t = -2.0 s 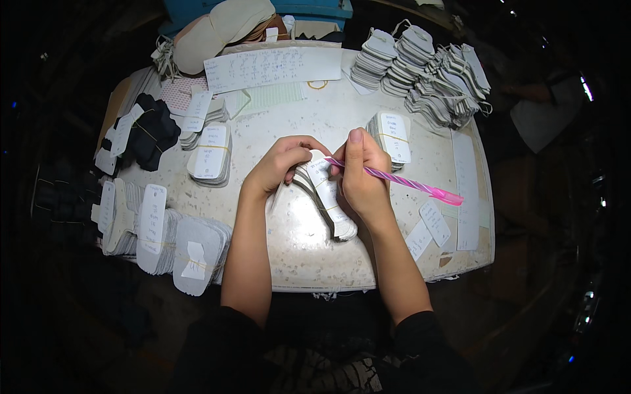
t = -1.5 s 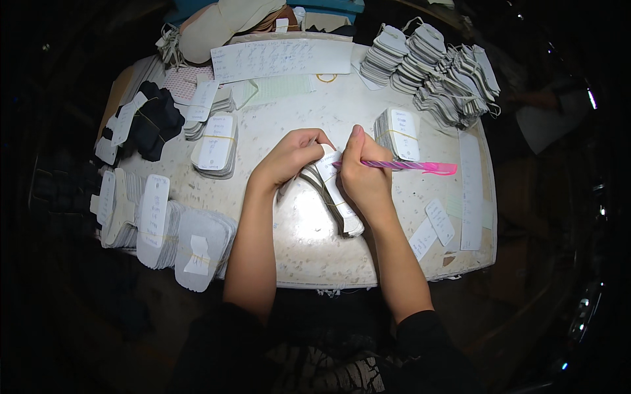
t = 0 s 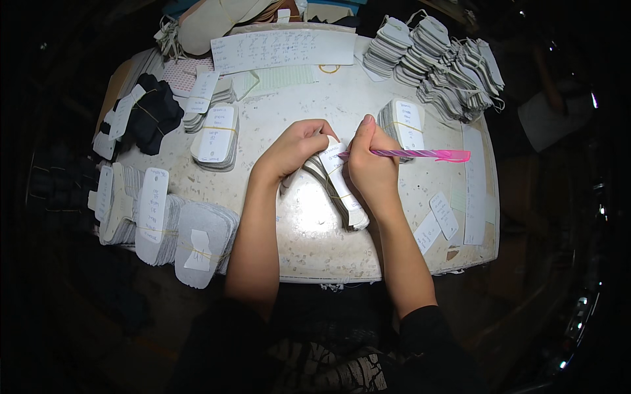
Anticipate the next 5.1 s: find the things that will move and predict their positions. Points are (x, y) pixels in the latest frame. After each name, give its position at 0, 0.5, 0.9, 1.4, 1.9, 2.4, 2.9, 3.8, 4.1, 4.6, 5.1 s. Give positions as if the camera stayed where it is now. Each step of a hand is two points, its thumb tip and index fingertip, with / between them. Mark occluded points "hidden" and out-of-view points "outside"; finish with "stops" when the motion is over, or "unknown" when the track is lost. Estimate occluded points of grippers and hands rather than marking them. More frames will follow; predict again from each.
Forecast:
pink striped pen: (406, 154) (442, 160) (450, 163) (438, 165) (424, 160) (439, 228) (427, 241) (415, 246) (418, 248) (416, 243) (428, 238)
bundle of curved pale pieces: (339, 185) (340, 178) (312, 93) stops
bundle of rounded rectangular pieces: (216, 136) (216, 136) (216, 136) (216, 136) (220, 136) (340, 210) (358, 237) (356, 235) (357, 235) (356, 234) (358, 230)
white tag with punched hole: (288, 181) (289, 176) (297, 155) (267, 180) (269, 187) (334, 251) (338, 274) (344, 280) stops
left hand: (327, 143)/(335, 146) (319, 136)/(329, 137) (282, 104)/(275, 90) (253, 137)/(214, 106) (249, 151)/(196, 129) (351, 224)/(296, 189) (357, 265)/(339, 243) (365, 268)/(346, 245) (365, 267)/(347, 245) (362, 267)/(344, 246) (363, 263)/(339, 239)
right hand: (361, 118)/(353, 147) (422, 110)/(393, 140) (444, 115)/(410, 136) (427, 116)/(395, 137) (414, 113)/(381, 134) (424, 175)/(397, 192) (406, 196)/(385, 217) (386, 198)/(377, 220) (393, 199)/(381, 220) (392, 196)/(379, 219) (434, 206)/(402, 219)

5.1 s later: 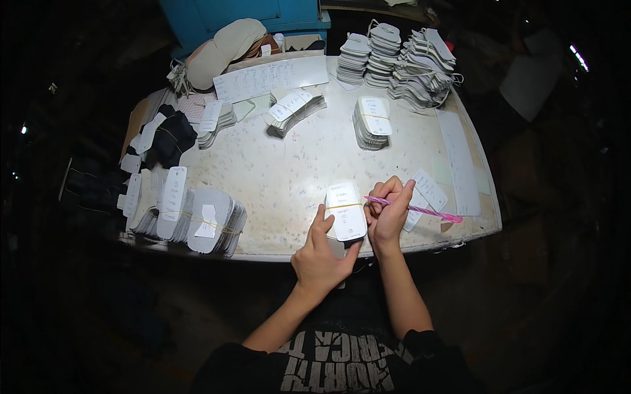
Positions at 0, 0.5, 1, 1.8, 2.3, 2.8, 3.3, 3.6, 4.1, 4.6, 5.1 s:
pink striped pen: (413, 209) (412, 208) (411, 206) (410, 208) (407, 216) (434, 235) (397, 221) (393, 162) (385, 173) stops
bundle of rounded rectangular pieces: (345, 210) (270, 159) (249, 134) stops
bundle of T-shaped pieces: (214, 120) (214, 120) (212, 117) (214, 117) (227, 77) (325, 199) (335, 180) stops
white tag with punched hole: (337, 256) (291, 230) hidden hidden (239, 132) (299, 173) (299, 171) (298, 172) (300, 174) stops
left hand: (357, 242)/(328, 218) (274, 170)/(256, 171) (219, 128)/(195, 133) (213, 127)/(201, 133) (214, 101)/(205, 95) (339, 144)/(344, 154) (340, 130)/(347, 153) (339, 147)/(345, 151) stops
right hand: (411, 178)/(384, 195) (404, 177)/(382, 189) (400, 175)/(381, 189) (397, 176)/(377, 190) (397, 182)/(375, 194) (439, 199)/(415, 198) (380, 171)/(364, 187) (360, 130)/(349, 159) (350, 137)/(344, 156) stops

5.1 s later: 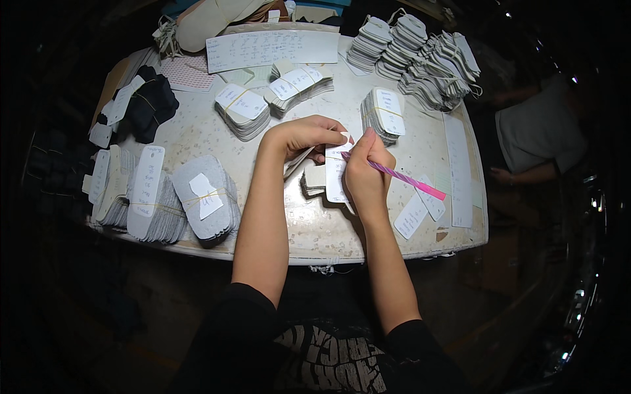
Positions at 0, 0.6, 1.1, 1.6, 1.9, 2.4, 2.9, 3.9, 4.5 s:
pink striped pen: (394, 174) (393, 171) (394, 171) (433, 199) (429, 217) (426, 213) (426, 214) (450, 239) (429, 230)
large gray bundle with long tag: (154, 195) (154, 195) (154, 195) (154, 195) (154, 195) (154, 195) (153, 187) (285, 250) (311, 241)
white tag with punched hole: (298, 163) (298, 163) (299, 162) (297, 160) (303, 168) (199, 275) (190, 267) (223, 305) (259, 273)
left hand: (347, 140)/(347, 142) (348, 139)/(347, 143) (348, 139)/(346, 143) (346, 140)/(350, 144) (341, 132)/(346, 121) (206, 229)/(169, 214) (175, 215)/(135, 206) (260, 295)/(223, 238) (293, 269)/(290, 221)
right hand: (364, 129)/(351, 147) (364, 128)/(350, 149) (364, 129)/(350, 151) (429, 162)/(404, 180) (429, 185)/(408, 200) (424, 180)/(403, 196) (424, 182)/(404, 196) (459, 204)/(430, 220) (336, 216)/(346, 240)

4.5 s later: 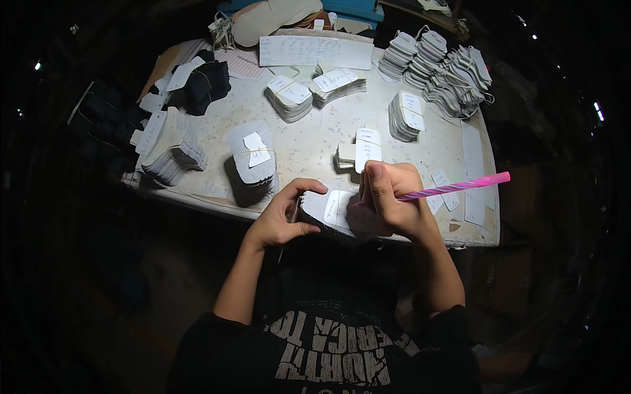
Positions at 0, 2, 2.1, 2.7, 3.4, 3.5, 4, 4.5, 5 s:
pink striped pen: (439, 190) (429, 190) (434, 189) (432, 206) (348, 261) (350, 259) (372, 248) (378, 228) (365, 199)
bundle of T-shaped pieces: (364, 151) (364, 151) (364, 151) (364, 151) (364, 151) (364, 151) (364, 151) (364, 151) (325, 139)
large gray bundle with long tag: (337, 212) (339, 215) (340, 215) (307, 214) (315, 198) (313, 199) (269, 207) (189, 179) (210, 165)
white tag with punched hole: (287, 234) (289, 236) (289, 235) (264, 256) (279, 237) (281, 241) (257, 267) (216, 245) (238, 240)
left hand: (318, 234)/(322, 189) (318, 237)/(321, 192) (318, 237)/(321, 193) (293, 245)/(270, 205) (306, 229)/(268, 184) (305, 229)/(269, 186) (260, 243)/(221, 201) (183, 203)/(154, 196) (227, 201)/(192, 184)
right hand: (364, 170)/(369, 198) (376, 162)/(370, 196) (395, 158)/(383, 192) (434, 178)/(411, 196) (332, 228)/(346, 210) (337, 228)/(347, 208) (362, 215)/(356, 202) (368, 193)/(384, 180) (350, 158)/(358, 149)

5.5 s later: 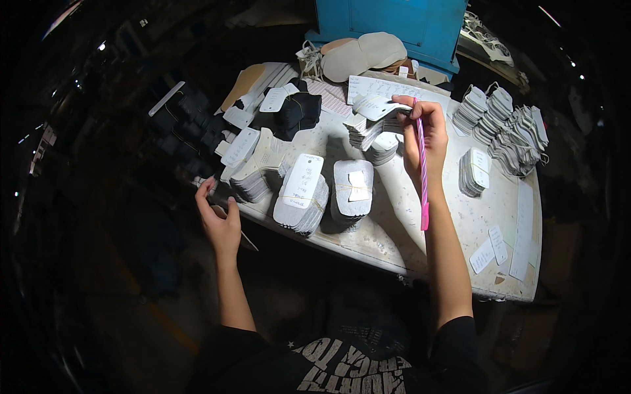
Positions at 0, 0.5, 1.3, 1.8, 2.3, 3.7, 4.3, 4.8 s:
pink striped pen: (422, 163) (431, 239) (495, 266) (517, 290) (504, 249) (493, 263) (493, 262) (518, 258)
bundle of T-shaped pieces: (373, 113) (350, 150) stops
large cream bundle with long tag: (252, 161) (249, 161) (335, 179) (440, 254) (431, 249) (429, 253) (427, 251) (435, 254)
white tag with punched hole: (240, 232) (243, 225) (292, 250) (386, 261) (388, 285) (397, 263) stops
left hand: (232, 202)/(215, 180) (234, 193)/(223, 170) (269, 212)/(246, 177) (412, 262)/(412, 243) (423, 255)/(409, 242) (424, 256)/(414, 244) (421, 255)/(410, 243) (422, 259)/(415, 231)
right hand: (403, 119)/(410, 116) (409, 203)/(413, 200) (498, 228)/(480, 216) (499, 243)/(488, 245) (459, 225)/(458, 246) (456, 228)/(457, 244) (453, 229)/(455, 246) (522, 228)/(498, 242)

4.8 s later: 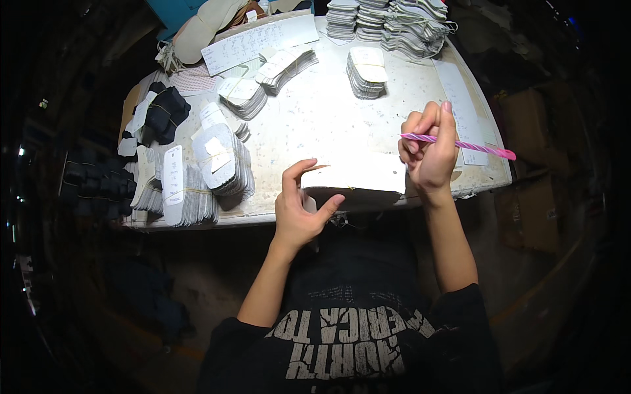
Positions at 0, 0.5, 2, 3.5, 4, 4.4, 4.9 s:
pink striped pen: (458, 144) (458, 170) (389, 291) (440, 187) (483, 209) (541, 130) (414, 3)
large cream bundle with long tag: (355, 178) (345, 176) (140, 176) stops
white tag with punched hole: (310, 205) (311, 234) (191, 283) (380, 179) (374, 189) (383, 191) (385, 191)
long white paper strip: (461, 112) (461, 112) (461, 112) (461, 112) (461, 128) (477, 63) outside
left hand: (337, 191)/(314, 165) (329, 196)/(313, 175) (142, 263)/(133, 252) (386, 187)/(386, 146) (381, 192)/(371, 158) (391, 194)/(377, 161) (397, 194)/(382, 163)
right hand: (446, 107)/(420, 135) (454, 136)/(433, 144) (362, 269)/(350, 259) (430, 171)/(442, 157) (477, 190)/(475, 182) (519, 93)/(531, 87) outside

